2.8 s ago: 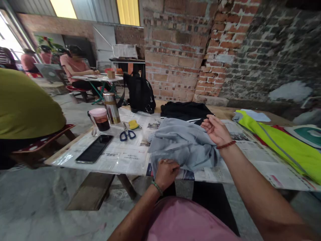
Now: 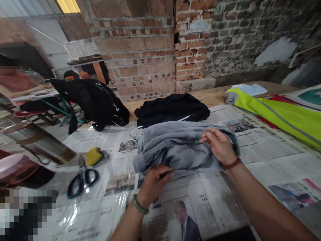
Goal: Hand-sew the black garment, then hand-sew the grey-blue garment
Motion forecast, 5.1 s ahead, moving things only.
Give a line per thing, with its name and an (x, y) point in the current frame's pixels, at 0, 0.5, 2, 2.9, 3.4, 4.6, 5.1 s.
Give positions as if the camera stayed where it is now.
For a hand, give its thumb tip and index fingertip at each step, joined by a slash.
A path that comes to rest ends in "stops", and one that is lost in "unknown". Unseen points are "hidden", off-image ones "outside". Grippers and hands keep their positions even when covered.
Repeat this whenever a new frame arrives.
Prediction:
sewing needle with thread: (203, 136) hidden hidden hidden hidden (192, 145) (191, 118)
right hand: (207, 133)/(205, 130) (186, 162)/(182, 163) (181, 173)/(179, 180) (184, 171)/(179, 166) (178, 173)/(177, 175) (193, 151)/(189, 144) (201, 113)/(204, 113)

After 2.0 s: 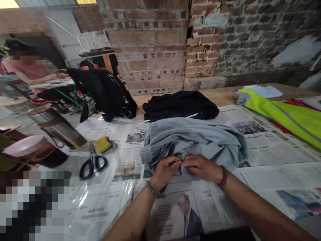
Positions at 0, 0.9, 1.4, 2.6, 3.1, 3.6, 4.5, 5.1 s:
sewing needle with thread: hidden hidden hidden (200, 141) (202, 113) (195, 134) (181, 173) (182, 174)
left hand: (182, 162)/(183, 166) (180, 163)/(181, 166) (181, 163)/(181, 167) (181, 163)/(180, 168) (179, 163)/(179, 166) (178, 165)/(178, 166) (178, 170)/(178, 168) (177, 171)/(180, 170)
right hand: (187, 167)/(184, 173) (191, 164)/(186, 158) (184, 165)/(183, 168) (201, 146)/(198, 139) (214, 109)/(216, 108) (208, 118)/(208, 116) (181, 177)/(181, 181) (185, 176)/(185, 177)

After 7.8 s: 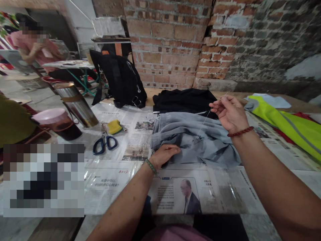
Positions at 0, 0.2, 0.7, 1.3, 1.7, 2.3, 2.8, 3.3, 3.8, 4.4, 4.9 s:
sewing needle with thread: (216, 102) (212, 105) (185, 149) (186, 154) (187, 152) (185, 150) (186, 151) (201, 134) (216, 108) (225, 113) (185, 162)
left hand: (181, 151)/(181, 154) (184, 153)/(182, 155) (185, 157)/(185, 156) (186, 156)/(187, 156) (188, 155)/(188, 155) (184, 151)/(184, 154) (186, 151)/(184, 155) (186, 152)/(184, 156) (185, 152)/(183, 156) (179, 158)/(182, 152) (183, 157)/(182, 155)
right hand: (222, 96)/(223, 99) (215, 103)/(216, 104) (192, 149)/(185, 152) (192, 153)/(187, 155) (189, 152)/(186, 149) (189, 160)/(186, 154) (191, 154)/(187, 154) (205, 132)/(205, 133) (216, 108)/(218, 109) (225, 111)/(227, 112) (186, 168)/(185, 172)

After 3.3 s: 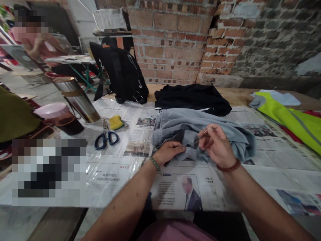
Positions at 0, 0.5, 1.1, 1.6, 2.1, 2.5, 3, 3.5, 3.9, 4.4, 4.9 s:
sewing needle with thread: (204, 131) (220, 104) (230, 109) (186, 159) (185, 159) (183, 155) (186, 147) (189, 142) (197, 134) (199, 116) (214, 113)
left hand: (188, 148)/(185, 152) (186, 149)/(184, 152) (180, 155)/(184, 149) (184, 153)/(184, 152) (184, 154)/(184, 152) (183, 154)/(186, 154) (180, 150)/(184, 149) (176, 153)/(183, 149) (173, 151)/(182, 149) (177, 142)/(175, 144) (178, 141)/(176, 143)
right hand: (208, 129)/(208, 130) (221, 103)/(223, 104) (230, 107)/(232, 108) (187, 165)/(186, 169) (186, 162)/(186, 166) (183, 157)/(184, 161) (188, 147)/(185, 146) (193, 137)/(194, 141) (198, 131)/(201, 135) (199, 118)/(199, 115) (211, 115)/(211, 115)

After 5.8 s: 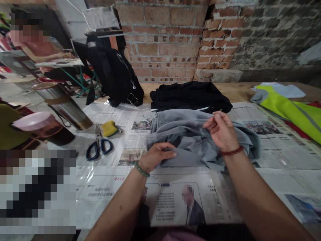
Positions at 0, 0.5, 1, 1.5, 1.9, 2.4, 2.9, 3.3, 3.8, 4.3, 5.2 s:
sewing needle with thread: (213, 114) (179, 146) (177, 148) (180, 137) (175, 148) (178, 142) (176, 148) (176, 147) (200, 126) (216, 118) (178, 155)
left hand: (178, 155)/(176, 152) (178, 154)/(176, 152) (178, 152)/(176, 151) (178, 150)/(175, 150) (176, 149)/(175, 149) (178, 149)/(176, 150) (177, 149)/(176, 149) (177, 148)/(176, 149) (177, 149)/(175, 150) (176, 149)/(175, 150) (173, 150)/(173, 149)
right hand: (216, 115)/(215, 114) (187, 146)/(179, 150) (186, 149)/(179, 154) (187, 142)/(180, 139) (181, 155)/(175, 150) (185, 143)/(180, 142) (179, 151)/(177, 151) (180, 150)/(177, 151) (205, 124)/(204, 126) (221, 117)/(219, 116) (182, 159)/(182, 162)

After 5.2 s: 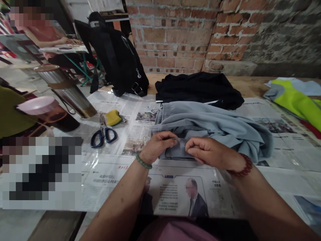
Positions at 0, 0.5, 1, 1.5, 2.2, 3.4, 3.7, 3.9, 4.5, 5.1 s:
sewing needle with thread: (184, 147) (183, 149) (184, 144) (196, 132) (197, 130) (228, 117) (238, 116) (241, 115) (198, 128) (188, 137)
left hand: (179, 142)/(178, 141) (179, 144)/(179, 143) (182, 147)/(186, 148) (181, 146)/(188, 147) (185, 142)/(184, 139) (180, 137)/(177, 138) (181, 137)/(177, 138) stops
right hand: (188, 151)/(188, 154) (187, 152)/(188, 157) (184, 146)/(185, 151) (200, 135)/(197, 135) (197, 133)/(198, 133) (229, 117)/(231, 115) (240, 114)/(242, 115) (244, 114)/(245, 115) (202, 131)/(197, 129) (194, 141)/(186, 144)

